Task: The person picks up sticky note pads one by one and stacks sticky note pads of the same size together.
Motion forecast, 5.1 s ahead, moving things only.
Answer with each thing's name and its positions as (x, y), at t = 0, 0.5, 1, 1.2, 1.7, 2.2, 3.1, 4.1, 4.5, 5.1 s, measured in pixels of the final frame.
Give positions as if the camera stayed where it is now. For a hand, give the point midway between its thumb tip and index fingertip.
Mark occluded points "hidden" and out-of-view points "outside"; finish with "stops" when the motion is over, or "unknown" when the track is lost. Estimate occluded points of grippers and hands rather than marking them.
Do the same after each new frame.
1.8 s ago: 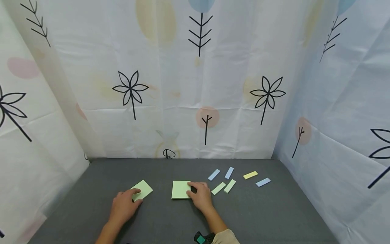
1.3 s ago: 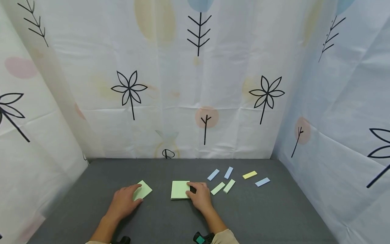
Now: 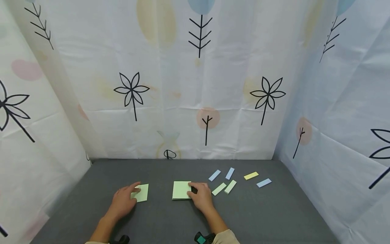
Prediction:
green square sticky note pad: (140, 193) (140, 193) (143, 193) (144, 194) (144, 194) (144, 193) (144, 193) (145, 191) (147, 190) (159, 188)
left hand: (135, 192) (140, 190) (144, 191) (145, 191) (147, 190) (142, 186) (142, 189) (137, 186) (131, 181) (144, 181)

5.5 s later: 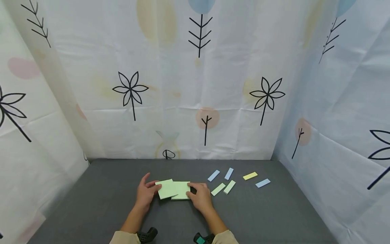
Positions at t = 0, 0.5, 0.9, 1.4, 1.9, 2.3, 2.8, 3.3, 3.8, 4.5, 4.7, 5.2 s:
green square sticky note pad: (166, 189) (169, 187) (173, 188) (176, 190) (176, 190) (178, 190) (180, 190) stops
left hand: (152, 180) (155, 181) (160, 182) (166, 185) (168, 187) (169, 187) (170, 186) (171, 187) (172, 187) (175, 191) stops

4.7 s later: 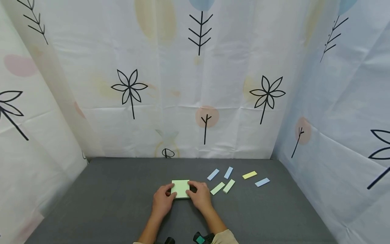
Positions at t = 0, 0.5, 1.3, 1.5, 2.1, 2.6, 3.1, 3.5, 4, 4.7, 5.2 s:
right hand: (186, 188) (186, 187) (191, 188) (198, 186) (214, 186) (215, 188) (211, 191) (207, 191) (209, 195) stops

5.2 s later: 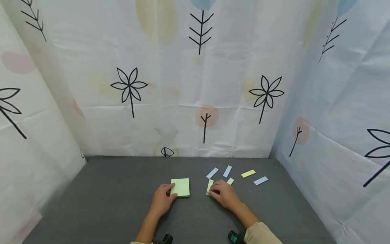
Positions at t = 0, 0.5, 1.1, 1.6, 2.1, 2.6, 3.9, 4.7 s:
left hand: (174, 190) (174, 191) (174, 190) (174, 190) (175, 191) (174, 191) (179, 187) (204, 198)
right hand: (209, 194) (209, 193) (209, 192) (211, 190) (209, 191) (205, 193) (209, 192) (213, 184)

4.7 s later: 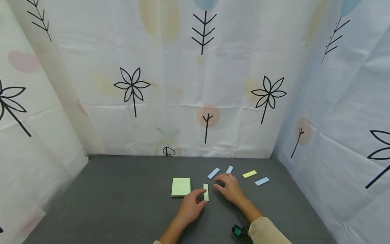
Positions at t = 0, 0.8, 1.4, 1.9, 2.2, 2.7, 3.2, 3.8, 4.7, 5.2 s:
narrow blue sticky note pad: (214, 173) (214, 173) (214, 173) (214, 173) (214, 173) (214, 173) (213, 173) (214, 176) (215, 181) (215, 181)
right hand: (214, 184) (210, 189) (208, 189) (209, 190) (212, 183) (214, 175) (212, 175) (213, 178) (215, 186) (213, 188)

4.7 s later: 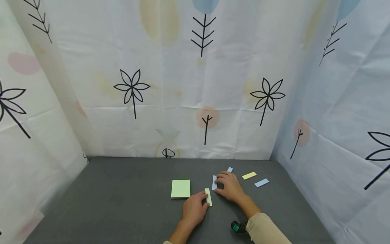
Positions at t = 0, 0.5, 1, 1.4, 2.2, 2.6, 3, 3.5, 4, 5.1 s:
narrow blue sticky note pad: (215, 182) (214, 183) (215, 183) (214, 183) (215, 183) (215, 183) (215, 183) (215, 184) (214, 187) (213, 191)

